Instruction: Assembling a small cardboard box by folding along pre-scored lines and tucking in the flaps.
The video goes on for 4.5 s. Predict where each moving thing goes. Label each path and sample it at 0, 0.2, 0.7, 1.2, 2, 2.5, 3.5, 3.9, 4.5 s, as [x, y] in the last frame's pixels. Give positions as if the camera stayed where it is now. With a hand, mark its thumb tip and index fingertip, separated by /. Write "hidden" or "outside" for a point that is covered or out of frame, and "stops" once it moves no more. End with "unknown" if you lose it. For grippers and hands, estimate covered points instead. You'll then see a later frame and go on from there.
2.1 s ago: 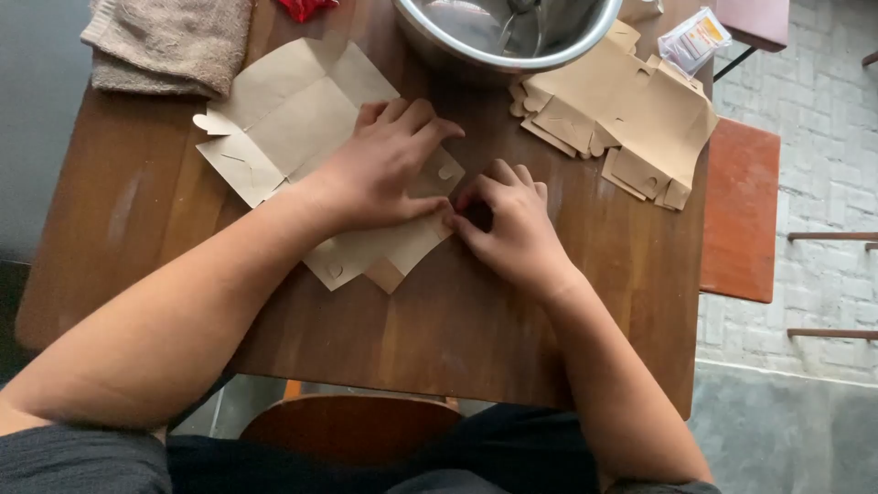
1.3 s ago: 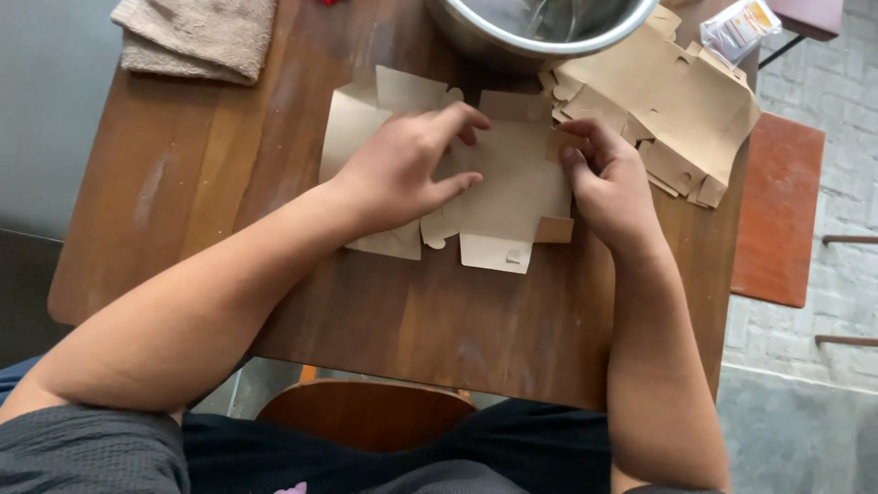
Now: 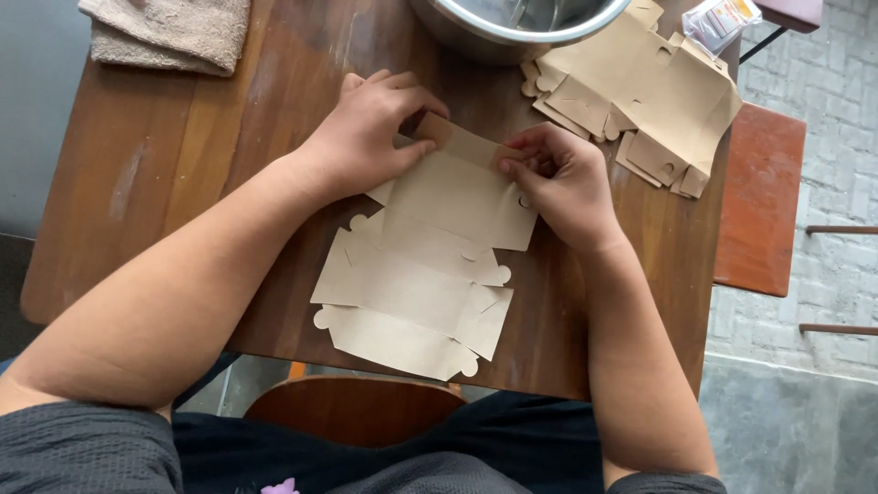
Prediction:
flat kraft cardboard box blank: [428, 247] [423, 251] [410, 246] [386, 208] [339, 174] [338, 170] [318, 155] [326, 162] [326, 165]
left hand: [429, 147]/[441, 120] [430, 134]/[429, 138] [427, 160]/[406, 154] [422, 192]/[424, 145] [445, 200]/[428, 140] [442, 222]/[437, 144] [398, 255]/[435, 154] [405, 264]/[444, 142] [396, 270]/[446, 157]
right hand: [503, 165]/[509, 155] [502, 173]/[507, 169] [497, 183]/[483, 186] [486, 181]/[480, 176] [454, 202]/[459, 197] [446, 199]/[450, 199] [409, 255]/[409, 248] [446, 189]/[441, 189] [415, 256]/[420, 251]

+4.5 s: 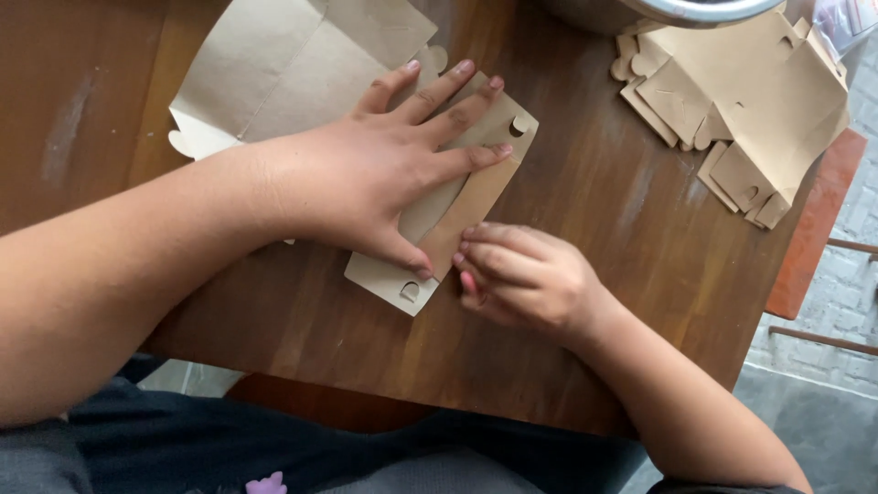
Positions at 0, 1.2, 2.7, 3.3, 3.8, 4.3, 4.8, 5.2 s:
right hand: [458, 277]/[464, 269] [508, 200]/[509, 196] [462, 275]/[472, 269] [488, 258]/[486, 251] [491, 230]/[498, 228] [451, 290]/[459, 283] [490, 225]/[495, 224] [506, 188]/[508, 182]

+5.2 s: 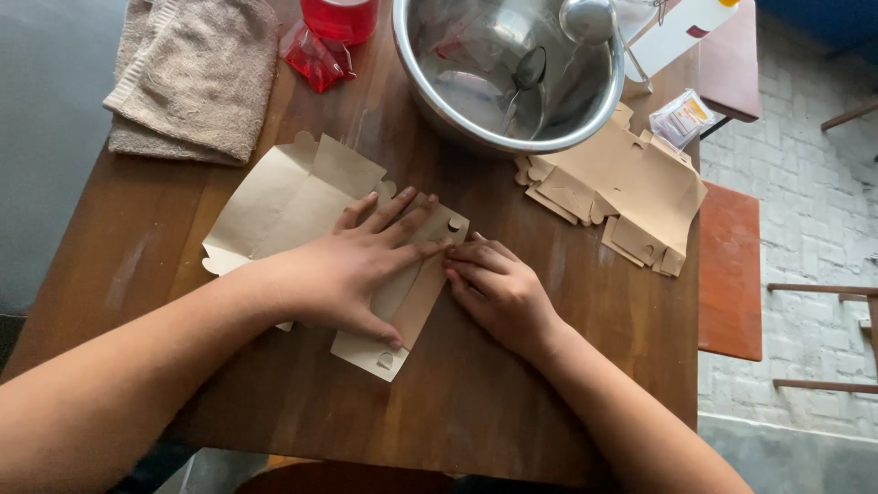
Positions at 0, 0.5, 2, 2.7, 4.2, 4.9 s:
left hand: [400, 350]/[451, 240] [394, 349]/[450, 240] [442, 259]/[449, 229] [461, 245]/[461, 232] stops
right hand: [448, 271]/[449, 266] [434, 307]/[439, 308] [451, 266]/[463, 277] [426, 342]/[435, 340] [437, 329]/[440, 328] [453, 280]/[457, 280]

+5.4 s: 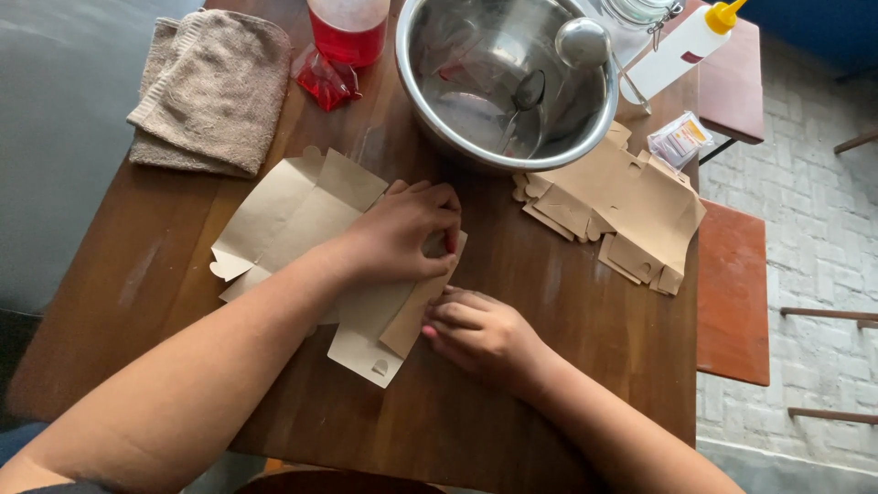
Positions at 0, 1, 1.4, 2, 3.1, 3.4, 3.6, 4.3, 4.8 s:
left hand: [452, 260]/[445, 254] [453, 258]/[452, 245] [459, 260]/[450, 248] [459, 264]/[464, 232] [460, 260]/[462, 229] [460, 259]/[461, 227] [461, 260]/[463, 230] stops
right hand: [426, 328]/[431, 329] [415, 350]/[415, 346] [437, 303]/[442, 305] [411, 367]/[418, 359] [431, 318]/[437, 319] [441, 297]/[446, 296] [417, 357]/[419, 353] [412, 357]/[421, 356] [404, 376]/[408, 369]

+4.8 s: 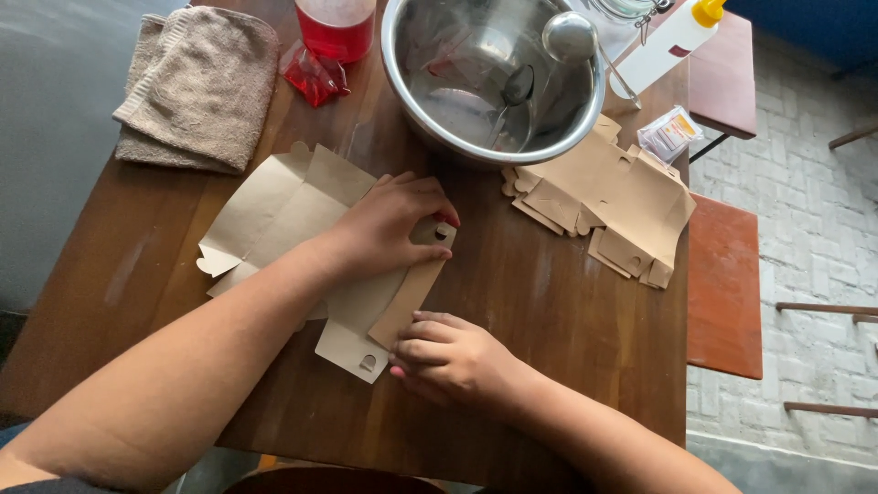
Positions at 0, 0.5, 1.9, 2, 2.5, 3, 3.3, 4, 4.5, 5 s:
right hand: [393, 370]/[396, 362] [419, 314]/[422, 314] [414, 344]/[413, 339] [414, 342]/[416, 340] [427, 301]/[432, 300] [402, 346]/[404, 344] [410, 329]/[416, 328] [413, 332]/[412, 327] [431, 286]/[434, 281] [414, 336]/[413, 329]

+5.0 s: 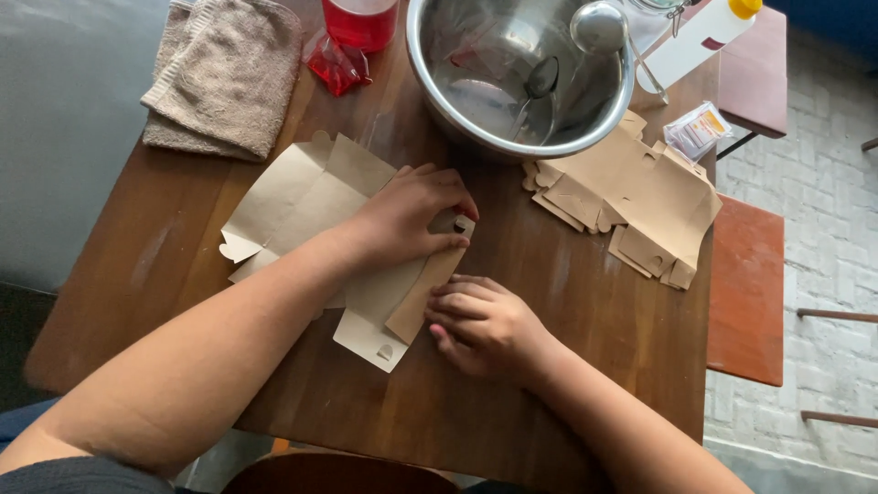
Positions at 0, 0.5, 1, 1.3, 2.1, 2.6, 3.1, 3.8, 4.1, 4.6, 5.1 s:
right hand: [431, 327]/[431, 320] [452, 283]/[450, 272] [434, 317]/[435, 316] [450, 285]/[455, 287] [418, 350]/[417, 345] [437, 310]/[438, 307] [438, 323]/[433, 311] [453, 280]/[450, 272] [429, 333]/[421, 324] [453, 282]/[449, 274] [429, 323]/[461, 324]

